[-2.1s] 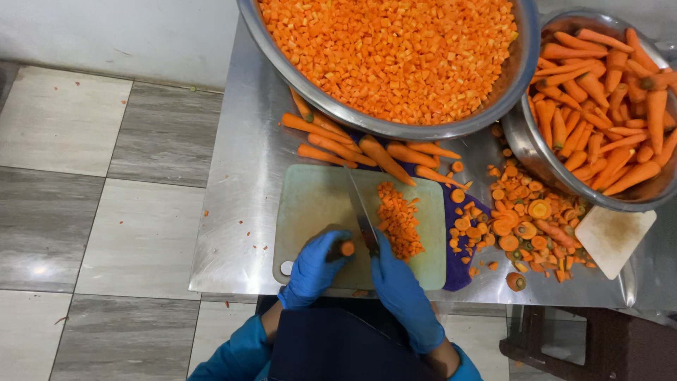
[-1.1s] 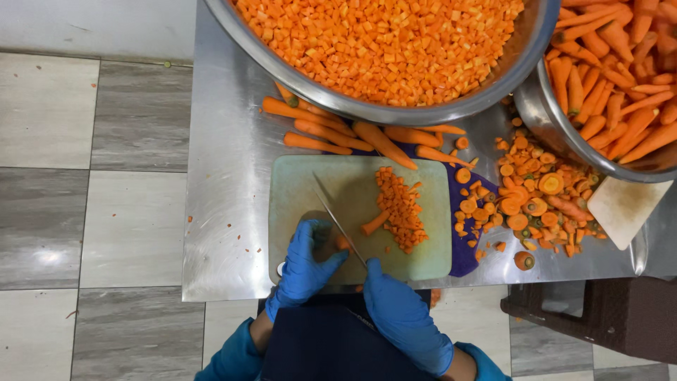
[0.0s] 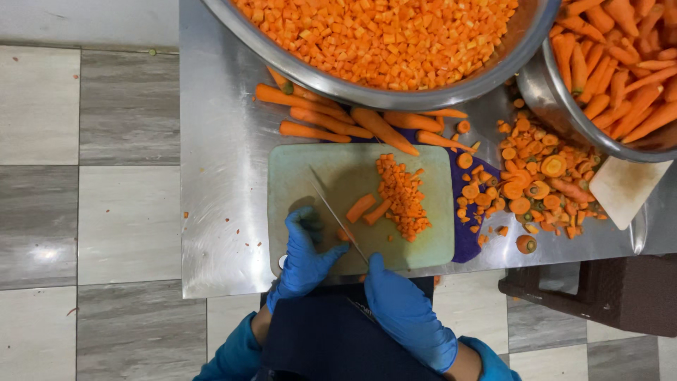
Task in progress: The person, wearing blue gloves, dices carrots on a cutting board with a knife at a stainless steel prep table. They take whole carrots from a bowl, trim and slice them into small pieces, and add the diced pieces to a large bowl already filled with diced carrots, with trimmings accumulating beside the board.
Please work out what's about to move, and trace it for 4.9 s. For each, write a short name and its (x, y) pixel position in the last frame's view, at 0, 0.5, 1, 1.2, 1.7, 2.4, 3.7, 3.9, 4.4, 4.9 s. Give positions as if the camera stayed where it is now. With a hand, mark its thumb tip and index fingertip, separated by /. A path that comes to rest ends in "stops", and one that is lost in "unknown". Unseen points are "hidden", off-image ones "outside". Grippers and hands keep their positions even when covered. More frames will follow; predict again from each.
kitchen knife: (341, 219) (337, 206) (341, 218) (337, 214) (332, 202) (340, 198) (320, 223) (321, 226) (335, 202) (358, 192)
thick carrot chunk: (344, 234) (346, 234) (343, 233) (343, 231) (343, 230) (333, 227) (328, 234) (328, 234) (327, 232) (332, 225)
left hand: (346, 247)/(310, 211) (349, 245)/(313, 210) (347, 242)/(313, 207) (347, 240)/(313, 205) (347, 239)/(320, 205) (335, 249)/(325, 221) (298, 232)/(306, 201) (300, 243)/(307, 208) (318, 240)/(321, 211) (329, 235)/(334, 214)
right hand: (370, 283)/(375, 257) (361, 260)/(366, 235) (370, 279)/(375, 252) (366, 274)/(371, 246) (353, 249)/(360, 224) (354, 240)/(364, 226) (358, 257)/(361, 241) (363, 257)/(364, 241) (360, 244)/(365, 233) (371, 234)/(376, 212)

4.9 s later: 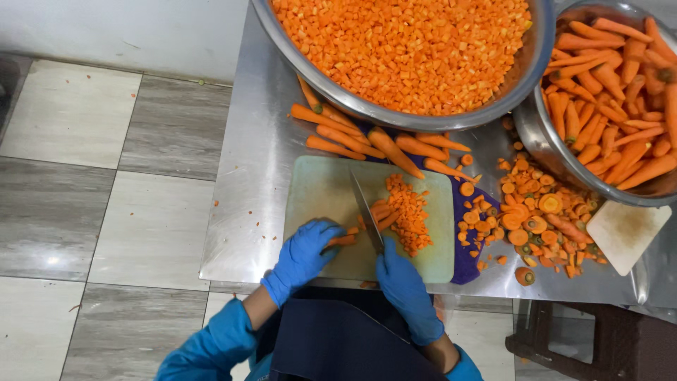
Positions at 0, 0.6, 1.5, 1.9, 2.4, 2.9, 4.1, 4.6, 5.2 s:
kitchen knife: (368, 215) (338, 220) (332, 217) (324, 225) (326, 218) (327, 244) (326, 218) (325, 217) (358, 216)
thick carrot chunk: (342, 239) (338, 242) (336, 246) (331, 249) (330, 248) hidden hidden hidden hidden
flat carrot slice: (363, 221) (363, 221) (363, 221) (363, 221) (363, 221) (352, 213) (335, 236) (335, 236) (331, 244)
left hand: (338, 250)/(344, 230) (333, 256)/(330, 244) (337, 258)/(327, 244) (334, 262)/(321, 247) (331, 257)/(318, 248) (345, 219)/(362, 202) (309, 236)/(320, 199) (308, 228)/(320, 200) (330, 255)/(324, 242)
right hand: (377, 255)/(384, 236) (357, 264)/(362, 239) (349, 261)/(356, 237) (350, 268)/(356, 247) (347, 261)/(355, 245) (339, 271)/(345, 258) (352, 253)/(351, 229) (346, 255)/(347, 232) (367, 256)/(375, 242)

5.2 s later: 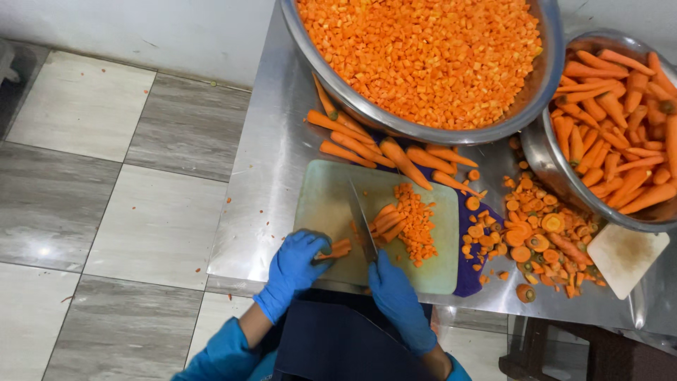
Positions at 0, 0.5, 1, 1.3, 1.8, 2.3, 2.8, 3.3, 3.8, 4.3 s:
kitchen knife: (363, 224) (332, 223) (334, 228) (329, 232) (315, 231) (313, 230) (336, 229) (329, 227) (348, 219) (344, 243)
flat carrot slice: (388, 221) (388, 221) (388, 221) (388, 221) (388, 221) (388, 221) (388, 221) (392, 221) (367, 246) (346, 257)
flat carrot slice: (335, 250) (332, 254) (337, 253) (332, 258) (327, 260) (326, 261) hidden hidden hidden hidden
left hand: (334, 260)/(330, 247) (338, 262)/(328, 246) (329, 269)/(331, 254) (326, 267)/(323, 252) (323, 265)/(316, 254) (322, 265)/(314, 253) (316, 254)/(306, 241) (393, 223)/(388, 206) (348, 243)/(368, 233) (320, 260)/(335, 229)
right hand: (370, 264)/(378, 251) (352, 262)/(361, 242) (347, 269)/(354, 248) (342, 273)/(349, 251) (332, 272)/(340, 252) (331, 271)/(339, 251) (344, 275)/(352, 269) (347, 276)/(355, 261) (358, 259)/(364, 247) (367, 288)/(371, 265)

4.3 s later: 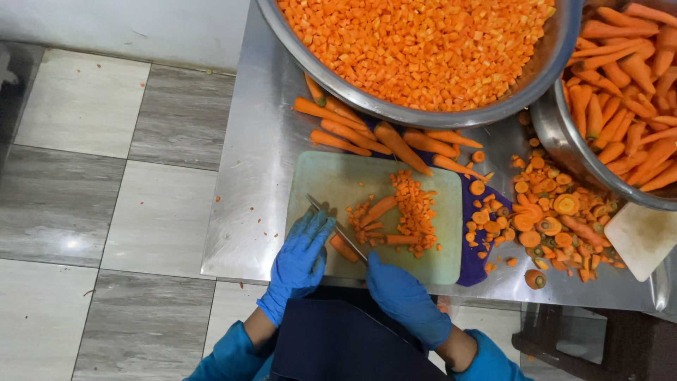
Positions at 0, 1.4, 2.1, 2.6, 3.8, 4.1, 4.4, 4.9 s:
kitchen knife: (343, 233) (379, 214) (339, 224) (329, 209) (321, 214) (317, 217) (328, 224) (324, 219)
flat carrot slice: (380, 208) (380, 208) (380, 208) (380, 208) (380, 208) (380, 208) (380, 208) (359, 219)
flat carrot slice: (344, 248) (339, 247) (331, 244) (332, 245) (326, 243) hidden hidden hidden
left hand: (318, 251)/(331, 220) (340, 258)/(340, 237) (328, 259)/(321, 237) (331, 261)/(322, 236) (327, 255)/(317, 232) (326, 252)/(317, 230) (309, 242)/(300, 223) (395, 194)/(404, 187)
right hand: (369, 276)/(373, 253) (384, 258)/(389, 251) (358, 266)/(363, 243) (347, 256)/(354, 233) (338, 258)/(345, 237) (336, 256)/(343, 238) (345, 265)/(353, 254) (348, 259)/(356, 236)

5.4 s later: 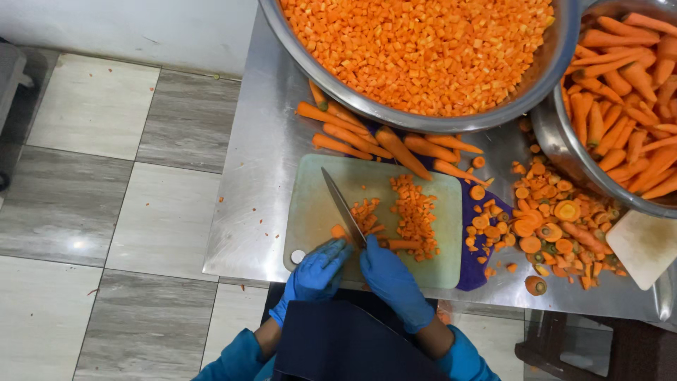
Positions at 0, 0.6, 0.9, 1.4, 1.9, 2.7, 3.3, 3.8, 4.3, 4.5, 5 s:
kitchen knife: (346, 212) (344, 213) (371, 218) (326, 208) (318, 209) (309, 214) (334, 214) (344, 207) (343, 218) (343, 221) (340, 227)
narrow carrot piece: (403, 244) (403, 244) (403, 244) (403, 244) (403, 244) (403, 244) (412, 247) (337, 240) (345, 249) (347, 249) (357, 251)
flat carrot slice: (341, 233) (344, 240) (346, 246) (321, 243) (323, 244) hidden hidden hidden hidden hidden hidden
left hand: (339, 265)/(350, 245) (335, 239)/(341, 224) (338, 251)/(346, 236) (322, 255)/(318, 239) (318, 257)/(315, 245) (326, 256)/(315, 244) (396, 250)/(405, 237) (343, 246)/(344, 227) (344, 256)/(341, 238) (347, 257)/(343, 240) (341, 255)/(354, 236)
right hand: (358, 264)/(364, 239) (359, 256)/(368, 241) (378, 258)/(386, 250) (344, 253)/(350, 239) (337, 257)/(344, 234) (330, 255)/(334, 236) (328, 255)/(329, 230) (354, 243)/(361, 236) (362, 275)/(370, 253) (364, 277)/(372, 255) (364, 281)/(369, 258)

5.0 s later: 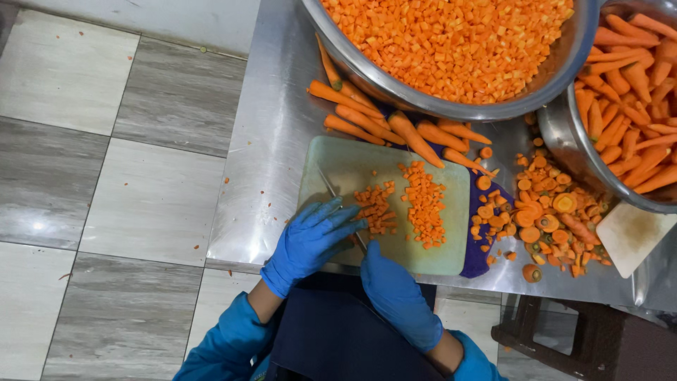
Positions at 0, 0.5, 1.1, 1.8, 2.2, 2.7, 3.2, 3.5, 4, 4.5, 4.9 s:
kitchen knife: (344, 214) (337, 212) (360, 210) (338, 207) (382, 203) (391, 220) (336, 210) (330, 222) (326, 231) (322, 232) (358, 215)
narrow carrot piece: (364, 238) (378, 239) (378, 239) (378, 239) (371, 244) (361, 249) (335, 250) (338, 251) (342, 257) (342, 259) (344, 245)
left hand: (345, 242)/(362, 222) (342, 248)/(351, 231) (345, 247)/(346, 233) (341, 242)/(326, 217) (354, 258)/(364, 238) (343, 253)/(355, 241) (327, 245)/(327, 231) (327, 247)/(320, 235) (329, 249)/(317, 239) (332, 255)/(310, 241) (339, 247)/(332, 230)
right hand: (365, 267)/(370, 245) (356, 258)/(363, 245) (369, 251)/(378, 241) (356, 257)/(362, 236) (383, 247)/(387, 242) (391, 260)/(394, 249) (352, 254)/(360, 235) (347, 268)/(356, 249) (357, 280)/(359, 259) (356, 276)/(358, 260) (371, 263)/(375, 248)

